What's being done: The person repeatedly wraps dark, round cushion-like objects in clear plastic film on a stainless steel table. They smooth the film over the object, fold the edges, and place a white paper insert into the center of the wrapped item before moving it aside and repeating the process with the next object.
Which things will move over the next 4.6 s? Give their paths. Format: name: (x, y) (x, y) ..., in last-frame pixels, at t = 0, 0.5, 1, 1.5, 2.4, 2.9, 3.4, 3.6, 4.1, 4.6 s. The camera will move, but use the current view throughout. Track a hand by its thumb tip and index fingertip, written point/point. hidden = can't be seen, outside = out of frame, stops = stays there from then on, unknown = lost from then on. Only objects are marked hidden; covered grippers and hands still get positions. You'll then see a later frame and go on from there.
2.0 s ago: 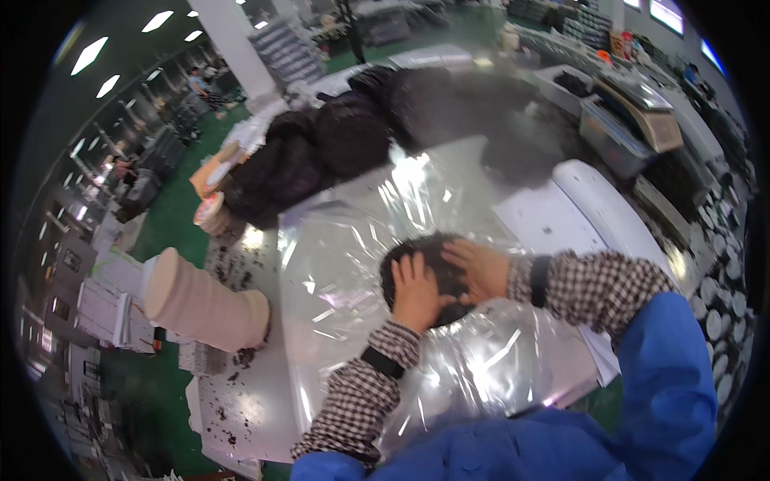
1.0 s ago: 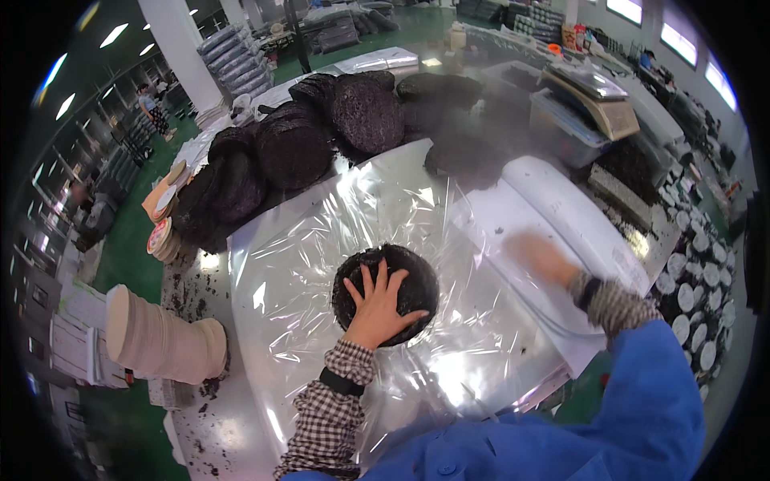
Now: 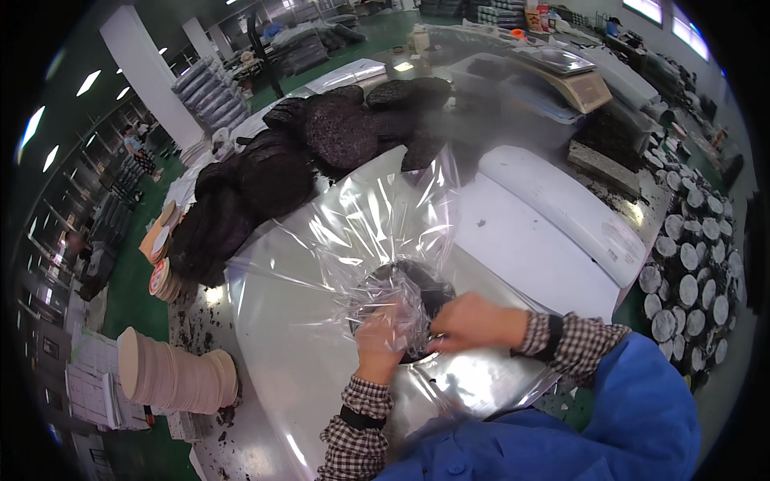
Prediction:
metal ring mold: (403, 313) (403, 313) (403, 313) (403, 313) (403, 313) (403, 313) (408, 306) (429, 312) (424, 285) (405, 284)
dark round seaweed cake: (402, 310) (402, 311) (409, 304) (409, 302) (407, 303) (406, 301) (407, 304) (430, 303) (705, 131) hidden
clear plastic film sheet: (373, 265) (359, 276) (408, 298) (418, 298) (404, 305) (403, 303) (407, 304) (430, 304) (705, 133) hidden
round white paper label: hidden hidden hidden hidden (411, 283) (406, 303) (407, 301) (432, 299) (709, 130) hidden
left hand: (407, 321)/(399, 300) (365, 332)/(352, 294) (425, 330)/(412, 281) (408, 305)/(407, 262) (392, 322)/(361, 267) (403, 294)/(358, 267) (419, 322)/(435, 318) (365, 319)/(383, 310) (467, 345)/(465, 331) (495, 363)/(491, 348)
right hand: (434, 332)/(449, 317) (410, 330)/(401, 304) (415, 320)/(400, 306) (610, 278)/(618, 249) (394, 289)/(382, 267) (382, 288)/(375, 256) (405, 263)/(410, 258) (415, 257)/(412, 256) (651, 156)/(635, 149) (444, 324)/(459, 304)

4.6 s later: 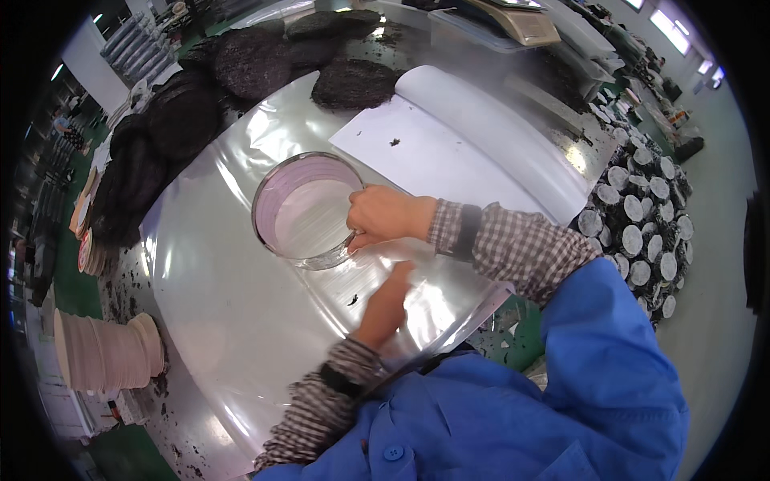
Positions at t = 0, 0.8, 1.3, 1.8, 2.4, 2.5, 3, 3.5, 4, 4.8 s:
metal ring mold: (309, 210) (339, 272) (250, 225) stops
clear plastic film sheet: (325, 271) (318, 266) (294, 235) (292, 249) stops
round cardboard disc: hidden hidden hidden (61, 348) hidden (47, 326) hidden hidden hidden hidden
dark round seaweed cake: hidden (355, 78) (355, 78) (357, 85) (314, 97) (328, 105) (268, 214) (282, 231) (277, 234) (286, 243)
left hand: (419, 296)/(413, 280) (221, 250)/(234, 241) (268, 304)/(209, 273) (116, 357)/(84, 361) unknown
right hand: (355, 252)/(371, 229) (399, 292)/(400, 274) (367, 110)/(372, 107) (395, 43)/(399, 44) (367, 71)/(350, 65) (373, 87)/(359, 85) (295, 211)/(272, 194) (292, 235)/(270, 219) (284, 230)/(255, 193) (358, 96)/(361, 85)

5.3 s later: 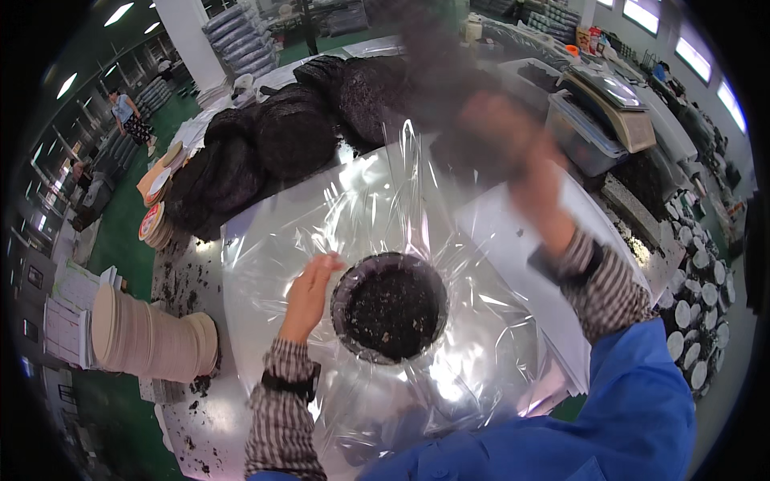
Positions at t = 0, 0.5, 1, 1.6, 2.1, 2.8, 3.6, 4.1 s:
clear plastic film sheet: (389, 308) (389, 308) (389, 308) (389, 308) (404, 302) (339, 298) (404, 251) (391, 302)
dark round seaweed cake: (439, 60) (382, 299) (383, 305) (390, 299) (401, 298) (395, 308) (411, 310) (402, 320)
left hand: (330, 260)/(337, 254) (373, 291)/(376, 251) (397, 338)/(402, 290) (405, 337)/(411, 282) (440, 328)/(436, 279) (385, 410)/(373, 388) (420, 330)/(420, 305) (380, 321)/(376, 285)
right hand: (479, 171)/(473, 150) (438, 316)/(401, 314) (417, 350)/(427, 331) (430, 298)/(414, 273) (511, 346)/(494, 329) (403, 348)/(392, 329) (540, 239)/(539, 217) (407, 341)/(398, 307)

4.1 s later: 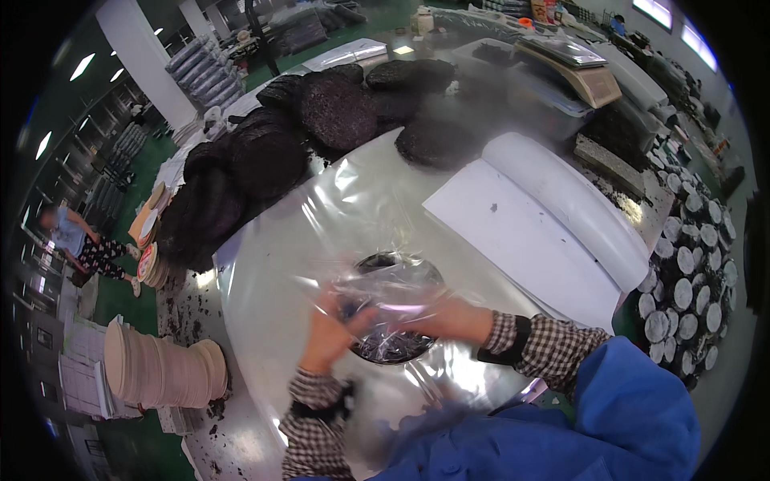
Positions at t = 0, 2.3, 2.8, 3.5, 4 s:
metal ring mold: (392, 308) (392, 308) (391, 294) (414, 276) (418, 240)
clear plastic film sheet: (385, 295) (400, 291) (393, 289) (726, 155) hidden
dark round seaweed cake: (392, 308) (400, 291) (393, 289) (726, 150) hidden
round white paper label: hidden (397, 292) (393, 289) (733, 149) hidden
left hand: (371, 312)/(362, 278) (386, 312)/(341, 264) (419, 301)/(395, 257) (496, 356)/(490, 342) (509, 371)/(504, 359)
right hand: (400, 326)/(387, 296) (383, 317)/(360, 282) (419, 250)/(421, 229) (656, 160)/(645, 146) (456, 289)/(464, 268)

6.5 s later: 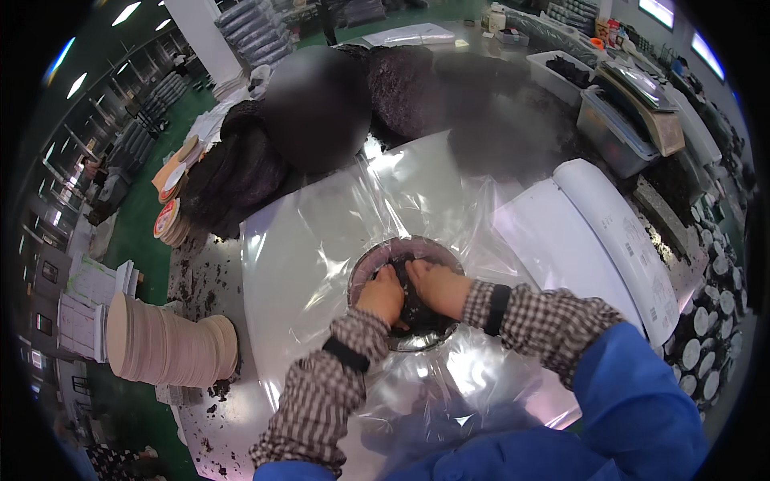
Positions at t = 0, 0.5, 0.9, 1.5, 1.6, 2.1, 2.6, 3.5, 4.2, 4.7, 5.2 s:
dark round seaweed cake: (411, 303) (433, 305) (433, 305) (433, 305) (433, 305) hidden hidden hidden hidden hidden hidden
dark round seaweed cake: hidden (493, 151) (490, 152) (495, 148) (494, 146) (420, 303) (417, 302) (420, 294) (421, 303) (424, 304) (423, 297)
dark round seaweed cake: hidden hidden hidden hidden hidden hidden hidden hidden (494, 140) (498, 145) (471, 181)
left hand: (398, 320)/(386, 262) (432, 328)/(427, 326) (441, 373)/(451, 348) (392, 306)/(387, 290) (394, 306)/(394, 292) (376, 271)/(362, 237) (434, 299)/(422, 294) (438, 317)/(439, 281) (438, 315)/(435, 287) (436, 317)/(434, 292) (446, 308)/(434, 285)
right hand: (423, 286)/(406, 254) (491, 232)/(492, 214) (494, 168)/(493, 144) (502, 163)/(527, 154) (519, 141)/(532, 138) (441, 277)/(436, 255) (442, 277)/(434, 258) (448, 324)/(446, 275) (493, 168)/(494, 149) (519, 164)/(531, 143) (447, 247)/(441, 224)

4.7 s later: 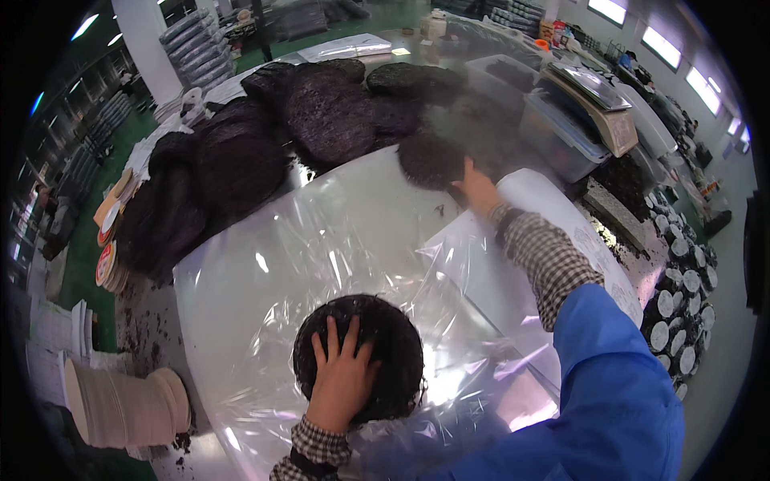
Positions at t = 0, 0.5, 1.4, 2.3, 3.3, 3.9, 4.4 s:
clear plastic film sheet: (359, 337) (359, 337) (338, 313) (361, 269) (365, 337) (368, 333) (370, 329)
dark round seaweed cake: (359, 358) (358, 341) (350, 344) (377, 344) (377, 367) (390, 358) (385, 356)
dark round seaweed cake: (433, 161) (399, 217) (442, 192) stops
left hand: (376, 363)/(371, 337) (385, 353)/(371, 328) (300, 334)/(297, 313) (377, 358)/(378, 348) (400, 405)/(362, 361) (399, 369)/(392, 337) (396, 364)/(389, 321)
right hand: (457, 180)/(470, 155) (375, 300)/(365, 273) (365, 363)/(346, 341) (511, 240)/(500, 220) (399, 386)/(387, 370) (593, 329)/(617, 302) (609, 327)/(615, 310)

